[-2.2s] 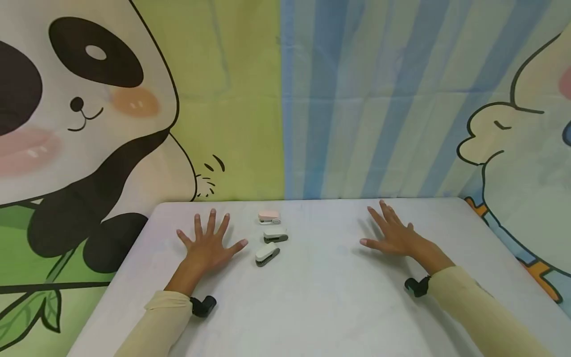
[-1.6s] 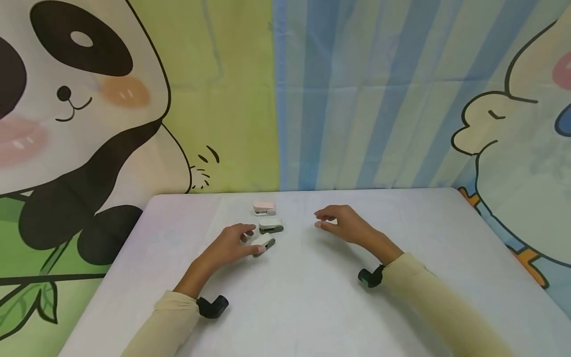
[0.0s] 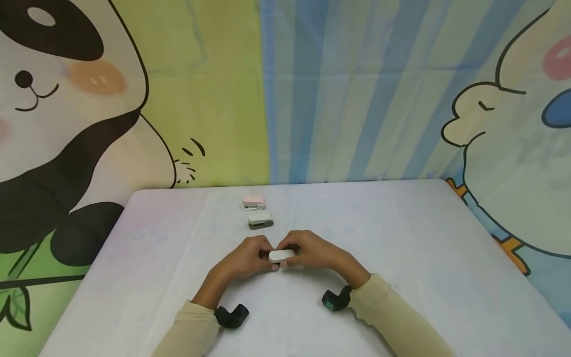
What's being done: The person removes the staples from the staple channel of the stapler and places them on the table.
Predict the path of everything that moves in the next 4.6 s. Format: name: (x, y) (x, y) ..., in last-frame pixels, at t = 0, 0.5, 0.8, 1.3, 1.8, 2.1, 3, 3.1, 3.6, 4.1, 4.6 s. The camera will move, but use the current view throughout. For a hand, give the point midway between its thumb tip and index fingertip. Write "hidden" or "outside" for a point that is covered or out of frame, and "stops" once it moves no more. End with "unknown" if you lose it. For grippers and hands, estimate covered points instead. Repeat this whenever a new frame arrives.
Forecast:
small silver staple strip: hidden hidden hidden hidden hidden hidden hidden hidden (277, 256) (280, 254) (286, 240)
right hand: (278, 259) (279, 261) (279, 256) (289, 256) (297, 258) (298, 260) (281, 259) (280, 260) (281, 260) (283, 256) (287, 240)

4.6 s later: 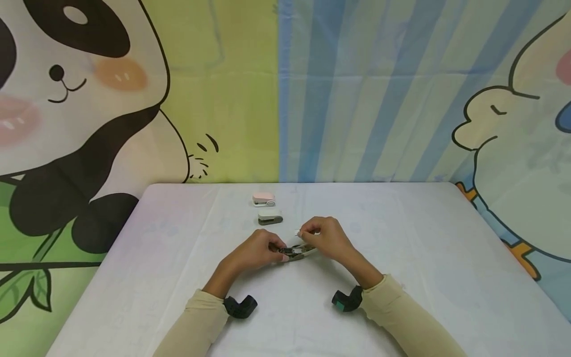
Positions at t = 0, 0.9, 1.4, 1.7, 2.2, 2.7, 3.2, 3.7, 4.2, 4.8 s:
white and gray mini stapler: (295, 253) (298, 252) (297, 253) (298, 251) (297, 252) (297, 252) (296, 251) (297, 251) (306, 258) (330, 242)
small silver staple strip: (297, 234) (308, 207) (303, 201) (304, 201) stops
left hand: (285, 257) (284, 257) (284, 258) (284, 258) (284, 257) (284, 256) (283, 257) (283, 256) (291, 262) (317, 248)
right hand: (297, 235) (309, 209) (304, 200) (306, 199) (310, 204) (312, 212) (304, 231) (307, 244) (317, 252) (342, 236)

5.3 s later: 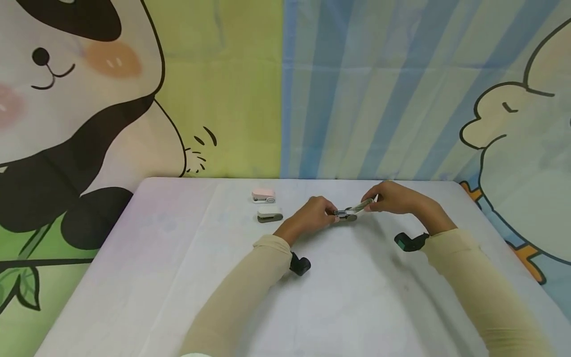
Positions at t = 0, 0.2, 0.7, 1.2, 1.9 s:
white and gray mini stapler: (349, 213) (350, 209) (350, 200) stops
left hand: (337, 218) (339, 213) (339, 204) (340, 203) (326, 188)
right hand: (362, 207) (363, 201) (362, 192) (364, 194) (345, 172)

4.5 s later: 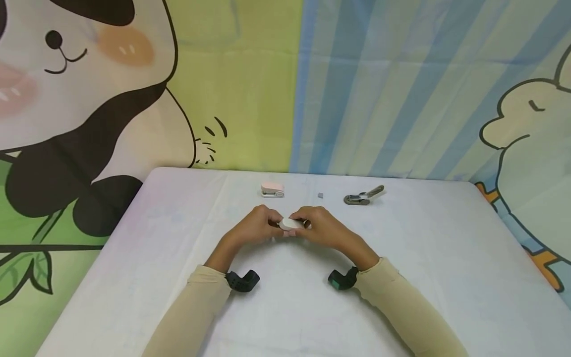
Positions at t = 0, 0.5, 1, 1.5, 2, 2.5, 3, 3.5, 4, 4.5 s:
white and gray mini stapler: (291, 225) (296, 233) (296, 233) (298, 233) (300, 234) (303, 234) (303, 236) (296, 237) stops
right hand: (285, 230) (290, 238) (291, 237) (293, 234) (298, 230) (312, 236) (306, 223) (297, 237) stops

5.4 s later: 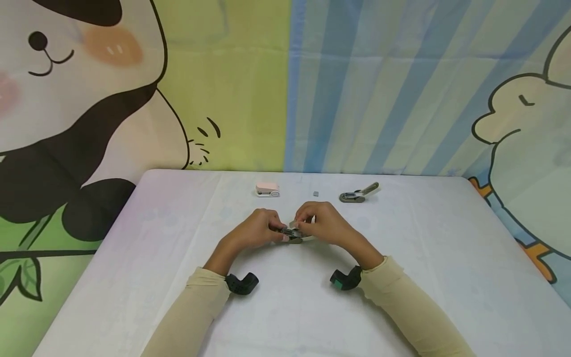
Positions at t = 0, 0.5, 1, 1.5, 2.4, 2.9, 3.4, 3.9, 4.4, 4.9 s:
white and gray mini stapler: (295, 236) (301, 235) (299, 235) (299, 234) (300, 234) (301, 235) (304, 236) (324, 252) (346, 230) (363, 212)
small silver staple strip: (294, 224) (313, 208) (315, 206) stops
left hand: (285, 236) (285, 236) (285, 237) (285, 236) (285, 235) (285, 235) (289, 240) (309, 254) (331, 234) (349, 220)
right hand: (295, 227) (314, 212) (317, 207) (312, 200) (319, 204) (308, 214) (318, 235) (340, 245) (363, 226) (379, 209)

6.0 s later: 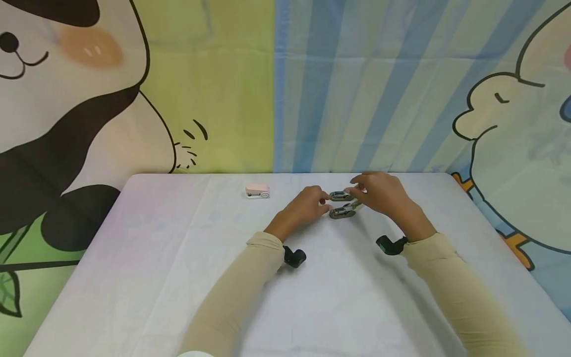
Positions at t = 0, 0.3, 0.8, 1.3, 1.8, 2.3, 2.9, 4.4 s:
pink mini stapler: (257, 190) (257, 190) (257, 190) (252, 189) (254, 197) (263, 212) (279, 224) (292, 232)
left hand: (329, 204) (308, 193) (261, 183) (251, 193) (254, 201) (263, 217) (277, 231) (280, 235)
right hand: (348, 190) (329, 187) (280, 184) (250, 190) (252, 199) (260, 215) (276, 226) (299, 233)

